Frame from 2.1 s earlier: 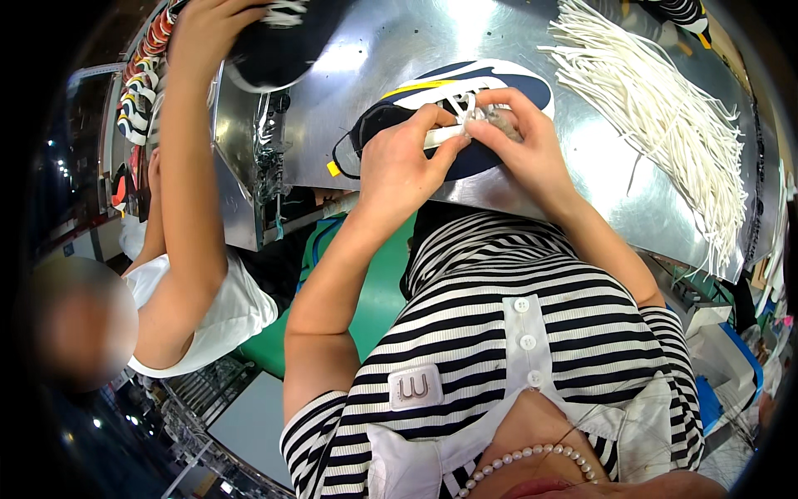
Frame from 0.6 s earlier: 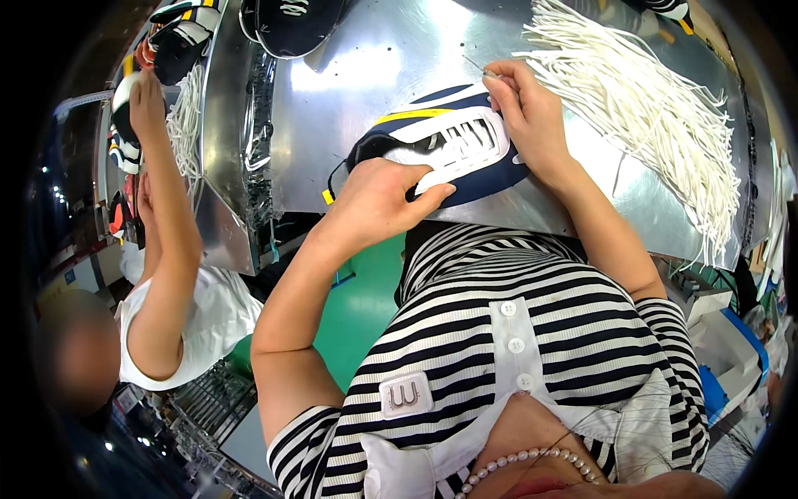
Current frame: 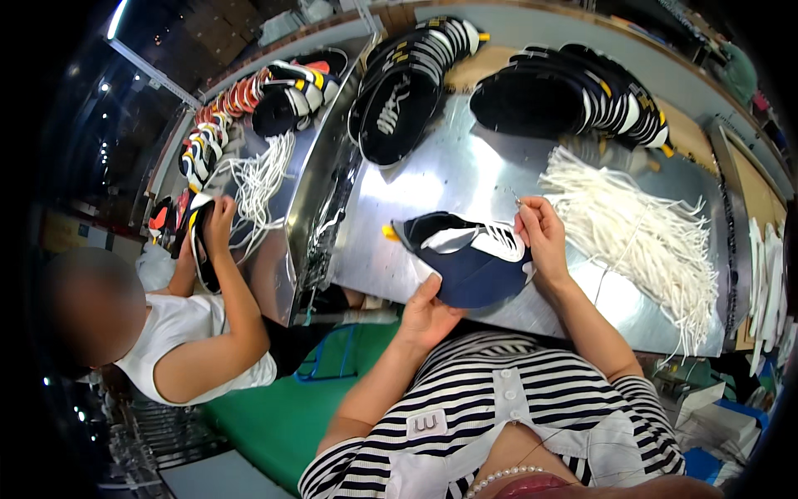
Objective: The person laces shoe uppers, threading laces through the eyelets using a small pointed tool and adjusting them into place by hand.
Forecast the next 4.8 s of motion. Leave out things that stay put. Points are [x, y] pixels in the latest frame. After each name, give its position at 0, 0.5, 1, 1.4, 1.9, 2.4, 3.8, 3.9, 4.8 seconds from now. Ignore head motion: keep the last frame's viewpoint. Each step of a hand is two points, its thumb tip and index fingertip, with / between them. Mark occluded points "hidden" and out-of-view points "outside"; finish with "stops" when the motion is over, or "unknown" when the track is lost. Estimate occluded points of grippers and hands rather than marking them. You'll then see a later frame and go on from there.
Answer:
navy and white shoe upper: [468, 259] [363, 144] [381, 94] [389, 95] stops
navy and white shoe upper: [530, 102] [530, 102] [530, 102] [520, 106] [481, 131] [473, 140] [415, 181] [425, 193] [459, 275]
small pointed lacing tool: [520, 203] [531, 231] [541, 255] hidden hidden hidden hidden hidden [520, 256]
white shoelace: hidden hidden hidden hidden hidden hidden [686, 331] [671, 329] [500, 286]
stack of unlaced shoe uppers: [586, 106] [586, 106] [586, 106] [578, 94] [543, 111] [544, 126] [540, 146] stops
left hand: [434, 281]/[453, 259] [419, 107]/[386, 109] [448, 84]/[430, 74] [566, 117]/[557, 118] [539, 115]/[537, 111] [551, 143]/[545, 138] [500, 142]/[463, 133] [493, 159]/[482, 153] [486, 229]/[491, 254]
right hand: [522, 209]/[517, 206] [525, 253]/[523, 248] [539, 264]/[541, 253] [665, 143]/[659, 146] [627, 104]/[625, 104] [626, 273]/[612, 265] [740, 281]/[733, 264] [766, 297]/[762, 270] [500, 256]/[505, 238]

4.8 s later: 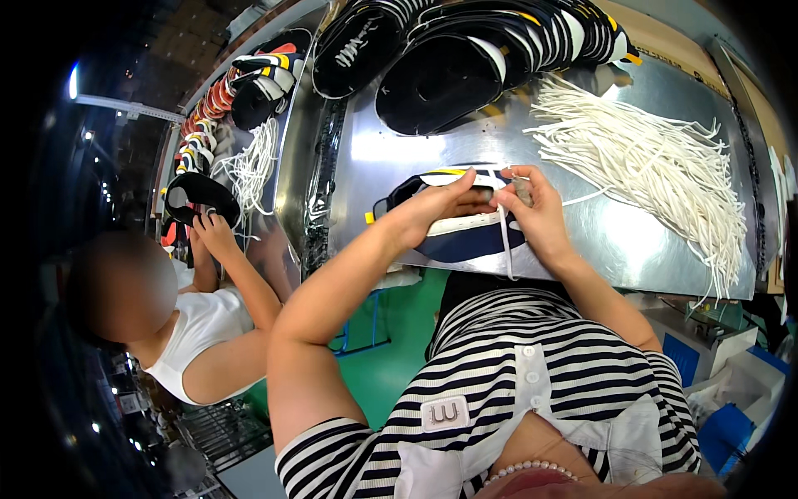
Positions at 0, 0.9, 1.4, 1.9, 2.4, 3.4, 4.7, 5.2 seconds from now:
navy and white shoe upper: [455, 222] [455, 197] [449, 205] [456, 192] [447, 188] [447, 207] [459, 196] [450, 178]
small pointed lacing tool: [521, 191] [527, 204] [519, 205] [548, 159] [525, 199] [505, 153] hidden [551, 156]
white shoelace: [504, 227] [496, 226] [497, 233] [488, 230] [489, 223] [492, 195] [476, 202] [496, 240]
left hand: [475, 166]/[491, 194] [478, 195]/[484, 193] [485, 205]/[489, 199] [464, 189]/[479, 195] [464, 213]/[457, 197] [468, 217]/[458, 198] [483, 206]/[484, 191] [467, 217]/[475, 203]
right hand: [498, 195]/[501, 174] [512, 207]/[520, 192] [512, 202]/[513, 197] [528, 181]/[539, 142] [512, 186]/[518, 193] [483, 167]/[483, 159] [490, 205]/[498, 194] [534, 162]/[536, 150]

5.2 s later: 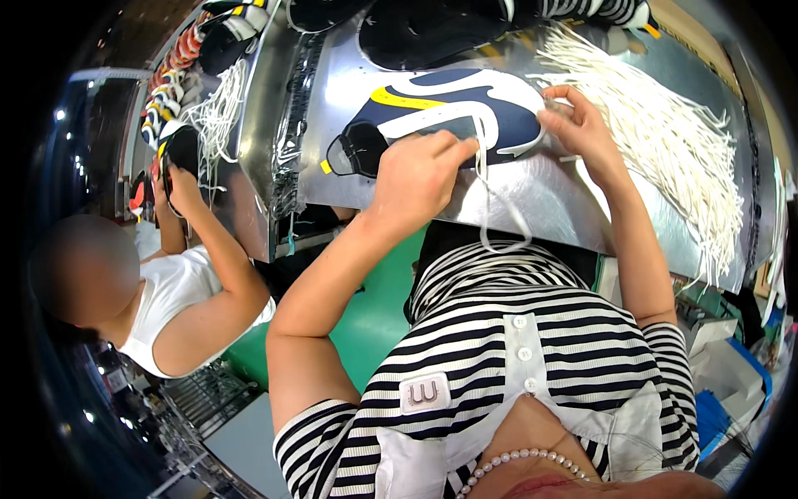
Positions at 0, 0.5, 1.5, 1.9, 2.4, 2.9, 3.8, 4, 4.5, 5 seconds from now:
navy and white shoe upper: [443, 119] [416, 132] [502, 128] [499, 137] [469, 137] [460, 143] [468, 148] [467, 140] [465, 145] [466, 157]
small pointed lacing tool: [559, 110] [547, 116] [596, 133] [608, 134] [549, 117] [520, 132] [522, 146] [514, 134] [496, 109] [501, 96]
white shoelace: [489, 193] [473, 186] [372, 123] [523, 152] [527, 141] [512, 164] [514, 170] [506, 171] [510, 155] [412, 131]
left hand: [457, 165]/[468, 150] [472, 146]/[471, 149] [211, 153]/[207, 153] [445, 142]/[443, 132] [457, 163]/[443, 138] [487, 132]/[480, 129] [482, 142]/[476, 137] [485, 141]/[481, 137] [478, 138]/[468, 125] [300, 184]/[288, 144]
right hand: [539, 112]/[540, 100] [519, 131]/[528, 93] [569, 129]/[571, 119] [583, 125]/[586, 106] [522, 120]/[517, 118] [498, 140]/[510, 113] [511, 143]/[516, 145] [494, 136]/[502, 130] [497, 114]/[495, 103] [496, 101]/[504, 92]

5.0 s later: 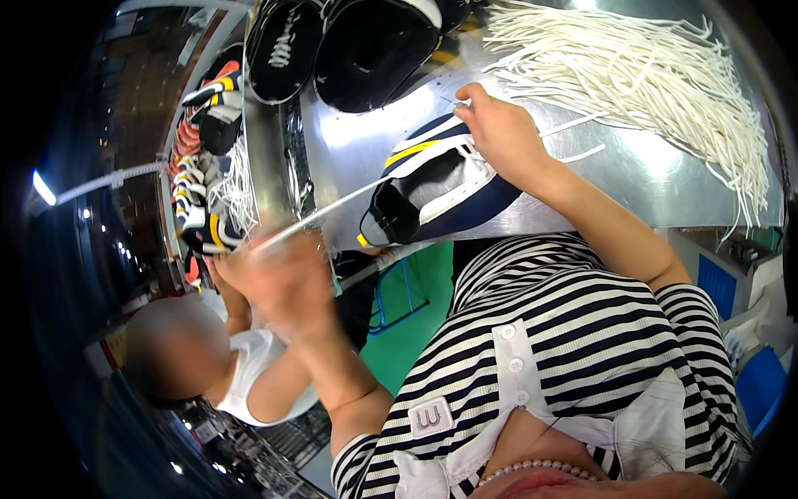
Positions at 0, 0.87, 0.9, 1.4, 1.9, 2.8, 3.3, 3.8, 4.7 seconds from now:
navy and white shoe upper: [443, 181] [438, 174] [438, 174] [443, 180] [439, 191] [424, 213] [424, 208] [423, 186] [424, 173]
small pointed lacing tool: [459, 104] [496, 193] [495, 192] [482, 197] [468, 202] [457, 154] [476, 187] [476, 154] [500, 135]
white shoelace: [368, 190] [462, 177] [461, 177] [465, 176] [454, 205] [446, 206] [449, 207] [442, 177] [443, 157]
left hand: [295, 266]/[276, 239] [458, 193]/[439, 187] [459, 193]/[441, 188] [468, 200]/[452, 195] [468, 215]/[456, 218] [445, 188]/[415, 175] [443, 193]/[415, 180] [430, 182]/[412, 158] [454, 175]/[439, 165]
right hand: [456, 111]/[462, 97] [490, 197]/[494, 188] [490, 198]/[495, 189] [482, 196]/[489, 192] [463, 194]/[457, 181] [439, 175]/[438, 170] [464, 193]/[469, 182] [476, 164]/[472, 150] [494, 148]/[492, 133]

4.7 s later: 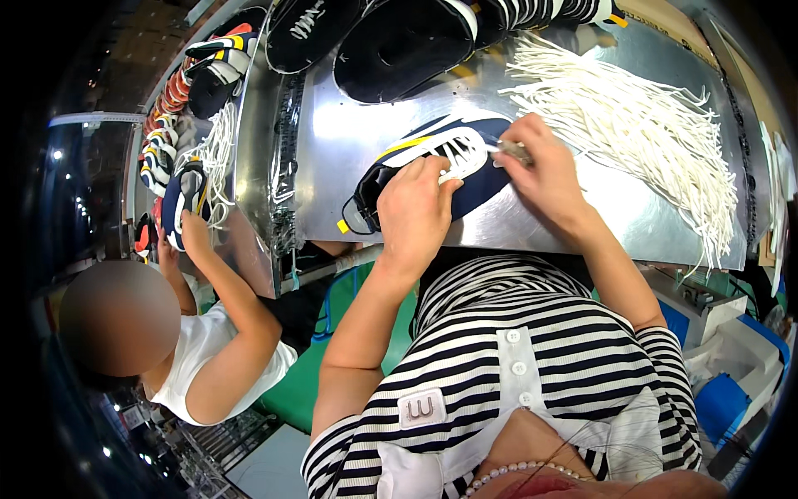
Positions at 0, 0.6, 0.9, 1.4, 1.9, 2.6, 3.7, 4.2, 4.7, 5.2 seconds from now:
navy and white shoe upper: [436, 168] [434, 135] [438, 133] [461, 124] [437, 136] [445, 168] [450, 174] [446, 182] [437, 183] [459, 179]
small pointed lacing tool: [511, 151] [498, 172] [501, 159] [535, 192] [530, 271] [496, 158] [483, 190] [571, 169] [471, 174] [473, 162]
white shoelace: [461, 156] [461, 155] [478, 163] [502, 172] [488, 185] [471, 166] [480, 169] [475, 191] [470, 203] [468, 198]
left hand: [458, 179]/[446, 166] [452, 181]/[447, 172] [449, 180]/[448, 170] [464, 174]/[463, 163] [447, 171]/[443, 161] [466, 186]/[460, 170] [471, 198]/[462, 188] [457, 207]/[458, 199] [458, 208]/[463, 200] [468, 212]/[468, 197]
right hand: [502, 162]/[504, 148] [471, 185]/[469, 183] [492, 183]/[468, 199] [522, 208]/[481, 212] [516, 280]/[511, 275] [473, 164]/[472, 153] [488, 190]/[497, 187] [540, 189]/[542, 174] [484, 187]/[477, 172] unknown

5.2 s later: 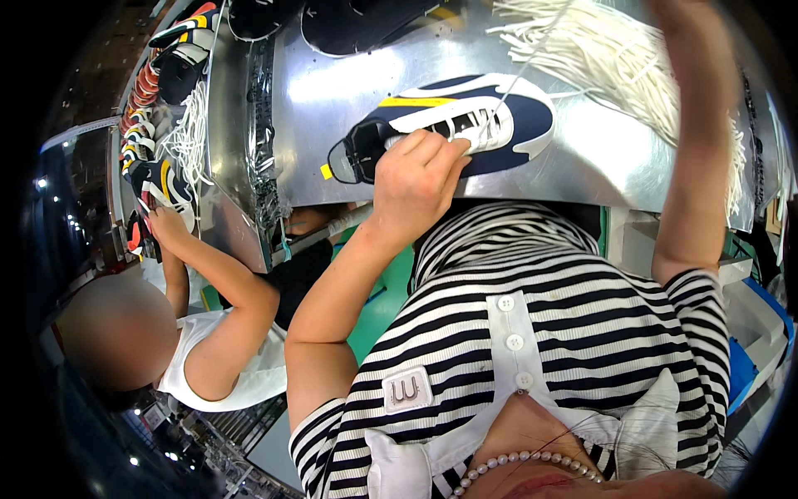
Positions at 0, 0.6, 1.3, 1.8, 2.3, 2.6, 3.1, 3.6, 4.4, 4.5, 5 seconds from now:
navy and white shoe upper: [446, 127] [424, 143] [424, 137] [420, 137] [425, 133] [425, 138] [438, 120] [428, 122] [429, 123] [429, 122] [434, 119]
small pointed lacing tool: [460, 108] [460, 92] [484, 117] [487, 83] [501, 58] [455, 128] [473, 181] [483, 141] [485, 149] [485, 148] [455, 141]
white shoelace: [458, 147] [454, 139] [455, 139] [444, 139] [450, 124] [444, 134] [445, 117] [452, 122] [450, 113] stops
left hand: [459, 162]/[458, 146] [435, 119]/[400, 107] [438, 128]/[405, 106] [421, 133]/[395, 108] [434, 136]/[404, 105] [438, 133]/[413, 106] [416, 95]/[407, 85] [436, 159]/[422, 145] [442, 146]/[423, 135] [442, 147]/[424, 135] [455, 161]/[444, 147]

